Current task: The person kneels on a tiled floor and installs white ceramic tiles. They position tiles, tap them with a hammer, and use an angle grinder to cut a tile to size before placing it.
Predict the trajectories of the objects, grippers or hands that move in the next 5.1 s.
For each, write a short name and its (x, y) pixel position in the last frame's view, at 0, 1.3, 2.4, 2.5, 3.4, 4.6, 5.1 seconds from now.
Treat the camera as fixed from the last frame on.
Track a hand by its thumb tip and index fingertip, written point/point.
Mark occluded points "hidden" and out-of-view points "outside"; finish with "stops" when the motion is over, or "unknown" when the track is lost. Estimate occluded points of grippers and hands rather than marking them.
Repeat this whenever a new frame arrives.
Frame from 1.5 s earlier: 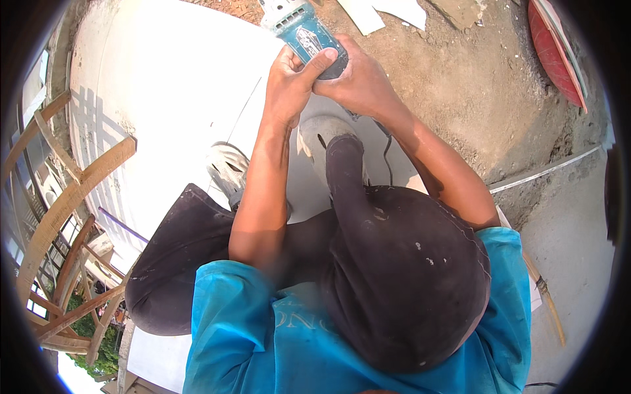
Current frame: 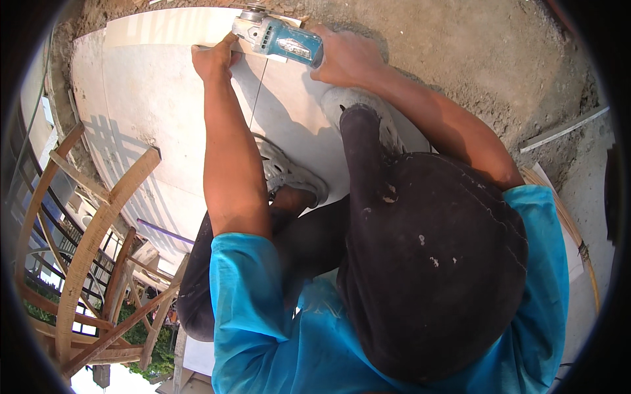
teal angle grinder: (281, 41) (282, 41) (287, 44) (286, 45) (292, 45) (298, 46) (300, 47)
long white ceramic tile strip: (187, 28) (184, 33) (183, 38) stops
right hand: (319, 70)/(315, 34) (321, 68)/(317, 34) (326, 66)/(319, 37) (326, 66)/(318, 36) (331, 70)/(330, 38) (337, 71)/(330, 36) (341, 72)/(339, 41)

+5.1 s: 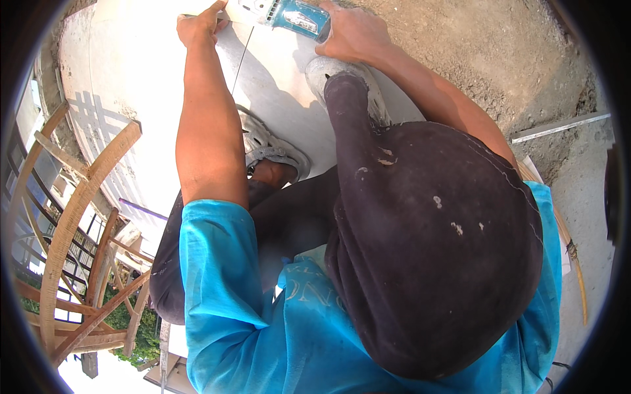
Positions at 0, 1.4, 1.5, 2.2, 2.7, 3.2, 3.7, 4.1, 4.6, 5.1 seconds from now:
teal angle grinder: (289, 15) (313, 3) outside outside (486, 16) (485, 18) (473, 9) stops
long white ceramic tile strip: (170, 9) outside outside outside outside outside (148, 27) (126, 13) hidden hidden
left hand: (227, 3)/(183, 20) (235, 2)/(196, 9) outside (399, 46)/(390, 10) outside/(164, 18) outside/(166, 13) (119, 11)/(131, 18) (100, 5)/outside unknown
right hand: (330, 41)/(331, 11) (336, 40)/(340, 5) (341, 35)/(345, 3) (443, 22)/(466, 20) (458, 29)/(494, 41) (457, 31)/(487, 43) (445, 23)/(479, 32) (446, 20)/(484, 36) (543, 90)/(567, 92) unknown

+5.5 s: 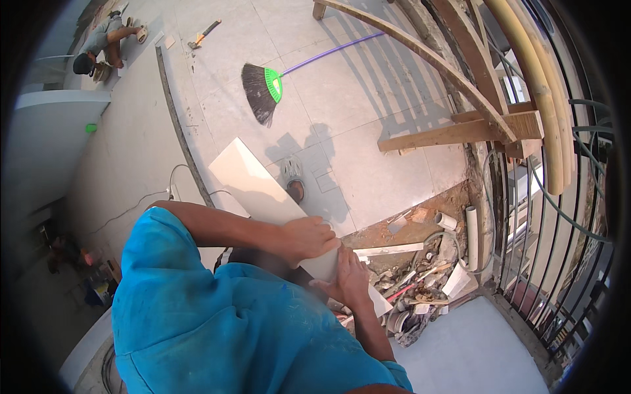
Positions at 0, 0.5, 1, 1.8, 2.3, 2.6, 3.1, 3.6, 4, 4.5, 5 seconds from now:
long white ceramic tile strip: (296, 225) (181, 127) (133, 27) (129, 22) (135, 35) (166, 53) (164, 70) (165, 77) (166, 81) stops
left hand: (301, 256)/(330, 243) (211, 160)/(207, 106) (95, 119)/(109, 126) (101, 71)/(111, 74) (129, 82)/(136, 91) (177, 96)/(182, 103) (179, 112)/(180, 116) (178, 114)/(179, 118) stops
right hand: (312, 282)/(341, 241) (250, 145)/(221, 102) (208, 6)/(177, 4) outside (166, 0)/(167, 1) (178, 26)/(177, 26) (166, 45)/(166, 43) (164, 50)/(164, 48) stops

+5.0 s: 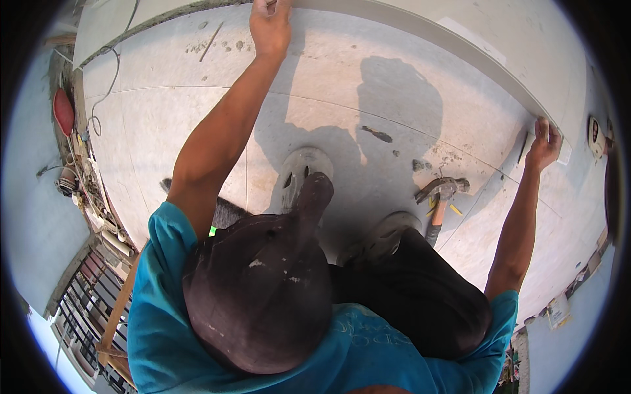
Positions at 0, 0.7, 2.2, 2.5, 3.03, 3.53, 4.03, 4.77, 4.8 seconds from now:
long white ceramic tile strip: (439, 34) (459, 46) (448, 39) (435, 28) (444, 36) (458, 46) (478, 75) stops
left hand: outside outside outside outside outside outside (303, 72)/(300, 56) (420, 196)/(426, 180) (420, 193)/(425, 176)
right hand: (543, 122)/(547, 124) (545, 121)/(546, 120) (550, 122)/(550, 124) (552, 126)/(553, 125) (552, 125)/(552, 125) (548, 133)/(547, 132) (463, 270)/(467, 273) (413, 293)/(406, 297) (413, 290)/(406, 295)

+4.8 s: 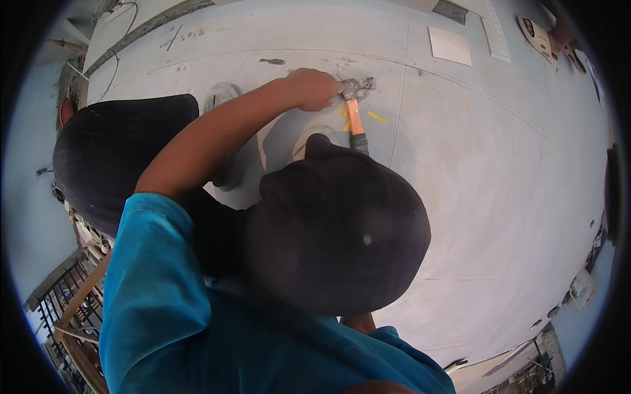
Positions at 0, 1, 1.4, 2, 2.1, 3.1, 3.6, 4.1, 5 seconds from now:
long white ceramic tile strip: outside outside outside outside outside outside (307, 37) (318, 41) (318, 52)
left hand: (327, 104)/(331, 92) (307, 79)/(301, 66) (291, 64)/(288, 52) (188, 19)/(182, 23) (195, 24)/(191, 25) outside/(220, 5) (208, 37)/(207, 44) (210, 39)/(209, 45) (112, 84)/(122, 52)
right hand: (392, 281)/(388, 291) (390, 277)/(386, 288) (383, 284)/(376, 295) (413, 257)/(425, 270) (459, 189)/(466, 193) (457, 27)/(459, 30) (436, 48)/(444, 57) (427, 52)/(432, 55) (271, 158)/(305, 137)

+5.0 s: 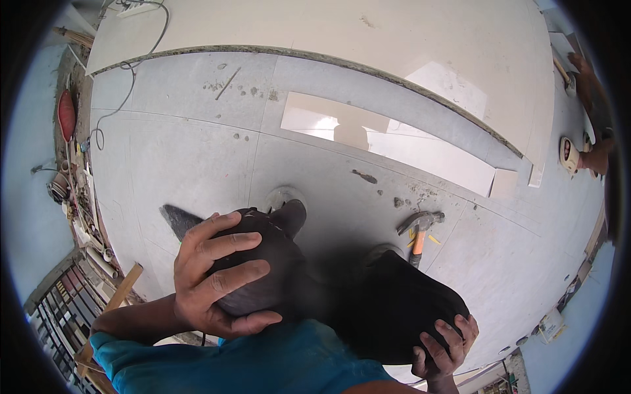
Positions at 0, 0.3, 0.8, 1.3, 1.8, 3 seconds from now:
left hand: (281, 318)/(266, 264) (229, 131)/(222, 107) (280, 83)/(271, 63) (280, 90)/(276, 60) (254, 328)/(252, 309) unknown
right hand: (413, 348)/(427, 334) (455, 310)/(458, 297) (465, 310)/(464, 294) (444, 338)/(440, 329) (446, 355)/(440, 353) outside

